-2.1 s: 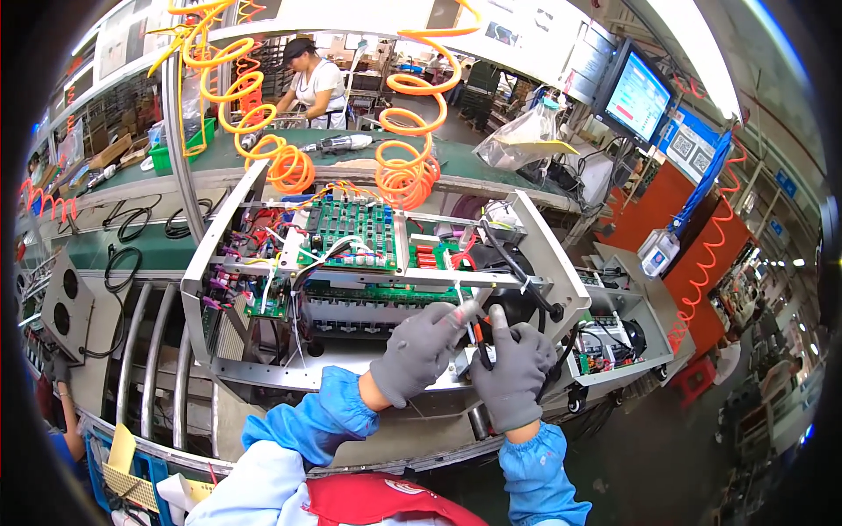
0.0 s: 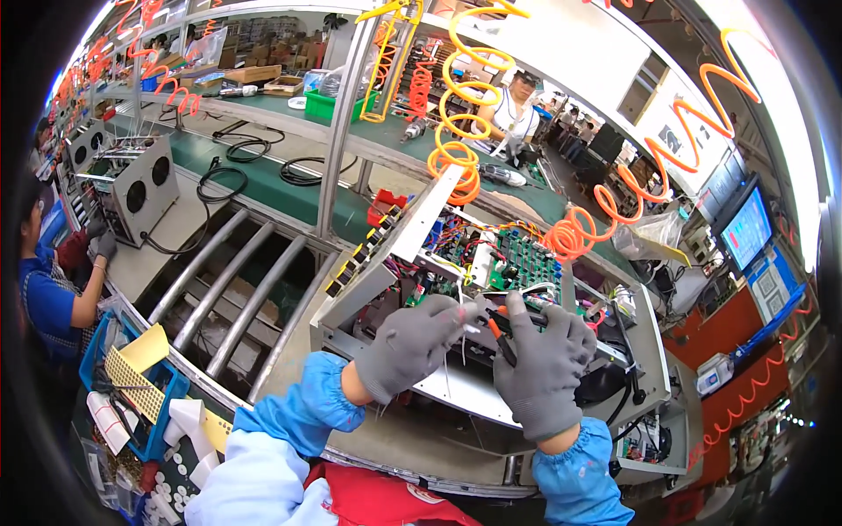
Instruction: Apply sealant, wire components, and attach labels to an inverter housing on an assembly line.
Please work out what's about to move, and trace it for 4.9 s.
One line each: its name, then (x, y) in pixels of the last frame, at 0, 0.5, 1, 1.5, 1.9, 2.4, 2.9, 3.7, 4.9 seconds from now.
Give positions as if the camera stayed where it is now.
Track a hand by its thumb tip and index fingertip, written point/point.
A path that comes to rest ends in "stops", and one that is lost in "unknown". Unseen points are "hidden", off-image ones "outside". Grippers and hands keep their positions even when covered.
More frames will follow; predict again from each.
orange and black handled side cutters: (497, 326) (481, 316) (481, 355) (481, 355) (460, 369) (463, 364) (451, 373) (459, 447) (469, 429)
bunch of white cable tie offcuts: (464, 321) (441, 326) (465, 362) (417, 344) (410, 343) (402, 340) hidden hidden (466, 446)
left hand: (456, 325)/(472, 298) (441, 325)/(451, 311) (451, 356)/(482, 337) (420, 343)/(438, 328) (427, 375)/(464, 356) (406, 340)/(413, 327) (408, 366)/(408, 360) (225, 306)/(222, 299) (459, 444)/(471, 435)
right hand: (513, 347)/(517, 296) (496, 348)/(504, 301) (476, 375)/(510, 329) (483, 381)/(502, 339) (455, 392)/(486, 349) (466, 391)/(481, 350) (470, 381)/(465, 351) (458, 466)/(474, 434) (462, 444)/(480, 430)

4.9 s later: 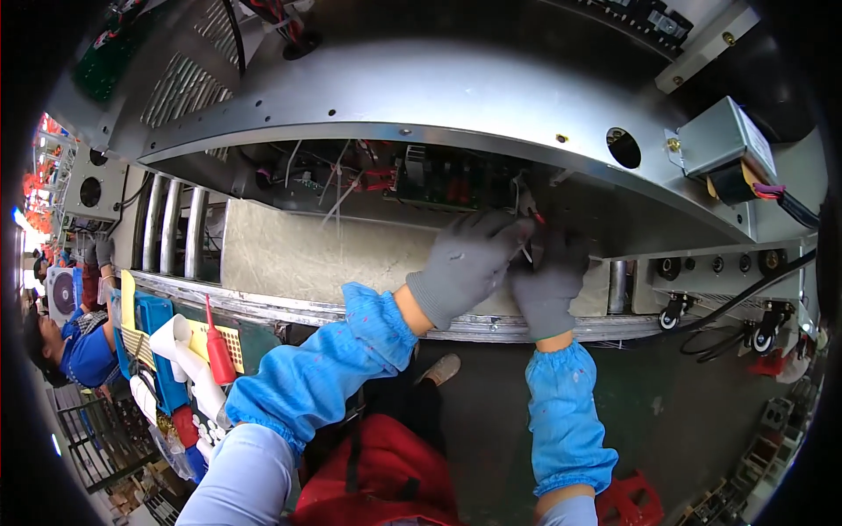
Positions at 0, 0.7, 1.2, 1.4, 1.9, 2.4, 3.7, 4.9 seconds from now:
orange and black handled side cutters: (531, 214) (391, 176) (401, 197) (405, 205) (414, 224) (406, 223) (394, 173) (392, 165)
bunch of white cable tie offcuts: (525, 252) (441, 212) (358, 177) (356, 175) (366, 231) (367, 236) hidden hidden
left hand: (509, 250)/(529, 227) (290, 172)/(293, 139) (336, 181)/(348, 151) (336, 180)/(343, 155) (333, 228)/(360, 213) (345, 231)/(360, 215) (341, 206)/(363, 176) (336, 196)/(345, 169)
right hand: (526, 246)/(552, 213) (386, 216)/(420, 152) (373, 173)/(411, 117) (389, 169)/(382, 111) (428, 253)/(432, 191) (416, 253)/(419, 196) (415, 195)/(401, 142) (415, 201)/(404, 144)

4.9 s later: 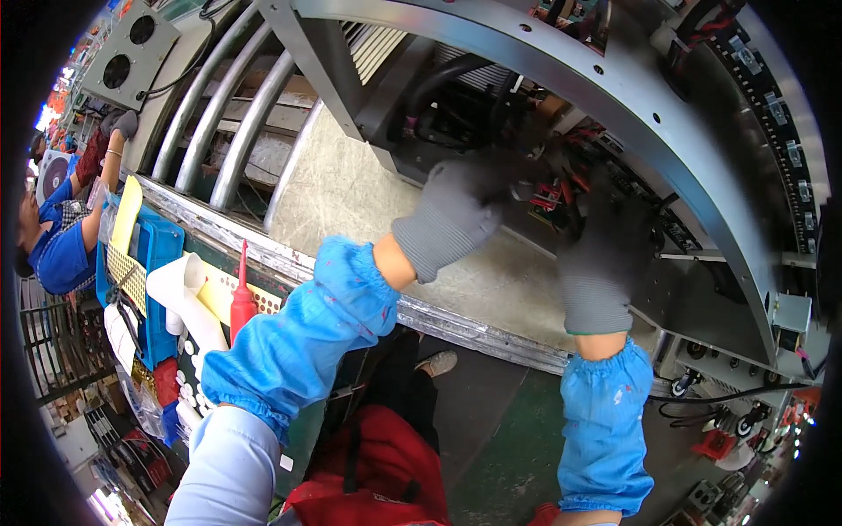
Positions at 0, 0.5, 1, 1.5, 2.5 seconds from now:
orange and black handled side cutters: (568, 192) (539, 248) (534, 233) (519, 288) (289, 373)
bunch of white cable tie offcuts: hidden (497, 255) (474, 228) (374, 287) (193, 463)
left hand: (506, 198)/(530, 174) (479, 234)/(508, 214) (485, 212)/(503, 195) (379, 268)/(385, 241) (168, 441)/(170, 434)
right hand: (574, 237)/(598, 183) (547, 281)/(582, 226) (548, 257)/(573, 197) (512, 316)/(531, 270) (342, 420)/(325, 376)

